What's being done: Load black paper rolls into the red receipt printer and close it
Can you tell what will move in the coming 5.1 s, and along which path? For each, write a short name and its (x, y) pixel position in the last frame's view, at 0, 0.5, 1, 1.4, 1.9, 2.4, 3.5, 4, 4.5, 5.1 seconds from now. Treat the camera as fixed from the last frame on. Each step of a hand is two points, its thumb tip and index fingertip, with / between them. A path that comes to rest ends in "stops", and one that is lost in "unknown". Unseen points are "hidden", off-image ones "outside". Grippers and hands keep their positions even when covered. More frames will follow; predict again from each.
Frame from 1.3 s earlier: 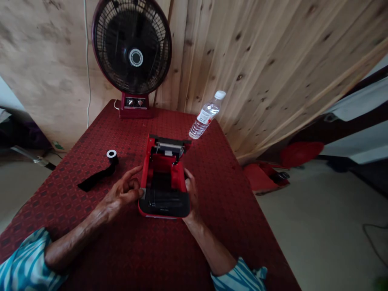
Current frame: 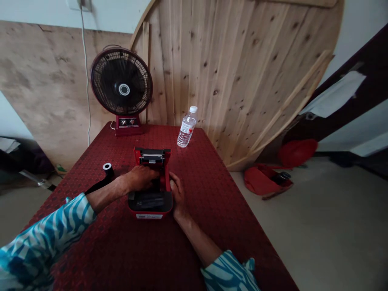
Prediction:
black paper roll with white core: (109, 171) (109, 171) (109, 171) (109, 171) (105, 169) (151, 178) (152, 179) (152, 179) (152, 179) hidden
black paper roll with white core: (152, 181) (125, 153) (126, 158) stops
left hand: (149, 184)/(156, 181) (122, 156)/(129, 147) unknown
right hand: (171, 180)/(168, 173) (172, 181)/(168, 174) (172, 181)/(168, 174) (172, 180)/(168, 174) (172, 180)/(168, 173) (171, 179)/(168, 172) (171, 179)/(168, 171) (172, 178)/(169, 171) (175, 153)/(166, 156) (170, 179)/(168, 171)

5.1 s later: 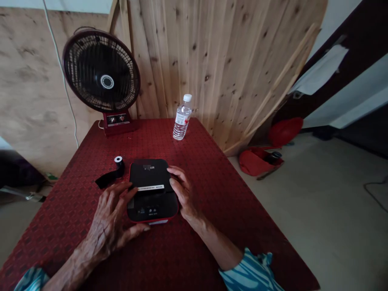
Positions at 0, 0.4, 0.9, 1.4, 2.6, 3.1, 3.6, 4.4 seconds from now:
black paper roll with white core: hidden hidden hidden hidden (151, 182) (151, 184) (83, 137) (111, 150)
left hand: (147, 222)/(137, 189) (134, 218)/(131, 186) (130, 197)/(131, 177) (131, 197)/(132, 176) (153, 180)/(157, 182) (151, 188)/(159, 184) (83, 135)/(81, 130) (101, 148)/(101, 144)

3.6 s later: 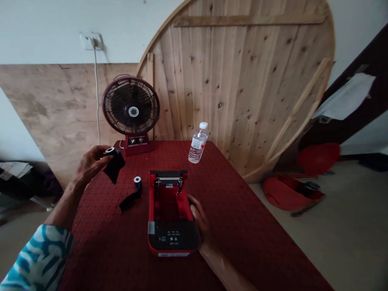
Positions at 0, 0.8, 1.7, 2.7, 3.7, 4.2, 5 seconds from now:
red and black receipt printer: (172, 217) (170, 215) (168, 211) (168, 213) (172, 208) (171, 208) (173, 214)
black paper roll with white core: (113, 157) (131, 168) stops
black paper roll with white core: (138, 184) (138, 184) (143, 197) (168, 207) stops
left hand: (114, 156)/(111, 151) (124, 167)/(123, 163) (140, 196)/(141, 183) (174, 208)/(179, 209) (173, 252)/(189, 244) (172, 266)/(193, 253) (172, 264)/(196, 251)

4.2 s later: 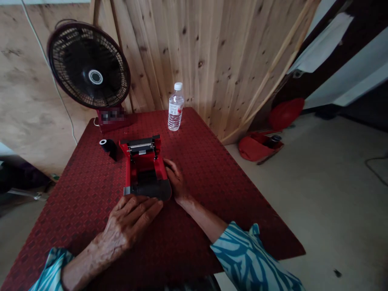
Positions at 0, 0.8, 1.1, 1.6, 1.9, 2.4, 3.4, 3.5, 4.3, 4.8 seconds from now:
left hand: (145, 217)/(163, 203) (143, 216)/(164, 202) (133, 206)/(138, 190) (128, 177)/(128, 168) (130, 175)/(128, 166) (127, 180)/(127, 164) (127, 179)/(127, 161) (127, 179)/(126, 161) (127, 179)/(129, 163) (125, 177)/(127, 162)
right hand: (166, 167)/(162, 160) (163, 165)/(158, 167) (164, 167)/(159, 161) (167, 167)/(161, 158) (167, 168)/(162, 157) (165, 164)/(162, 152) (164, 157)/(160, 151) stops

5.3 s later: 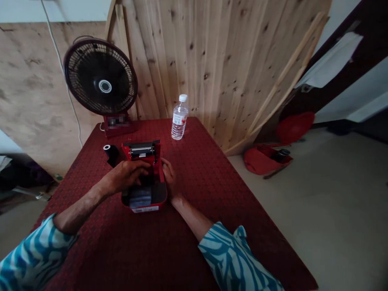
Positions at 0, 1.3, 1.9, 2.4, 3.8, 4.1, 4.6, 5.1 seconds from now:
black paper roll with white core: (110, 151) (110, 151) (110, 151) (110, 151) (144, 175) (144, 176) (146, 176) (146, 172)
black paper roll with white core: (144, 175) hidden (128, 149) stops

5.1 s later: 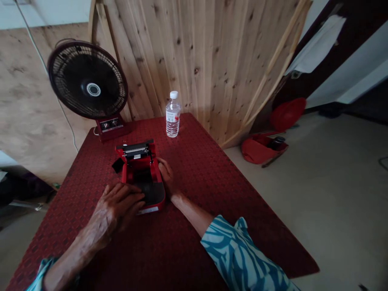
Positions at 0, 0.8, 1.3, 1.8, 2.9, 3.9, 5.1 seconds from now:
black paper roll with white core: (141, 175) hidden hidden hidden hidden (140, 178) (79, 156)
left hand: (141, 202)/(145, 201) (135, 207)/(140, 203) (122, 180)/(122, 170) (122, 182)/(123, 171) (124, 190)/(123, 170) (142, 178)/(147, 176) (83, 159)/(78, 151)
right hand: (160, 164)/(154, 159) (157, 165)/(153, 168) (159, 167)/(156, 161) (161, 167)/(158, 160) (160, 165)/(155, 161) stops

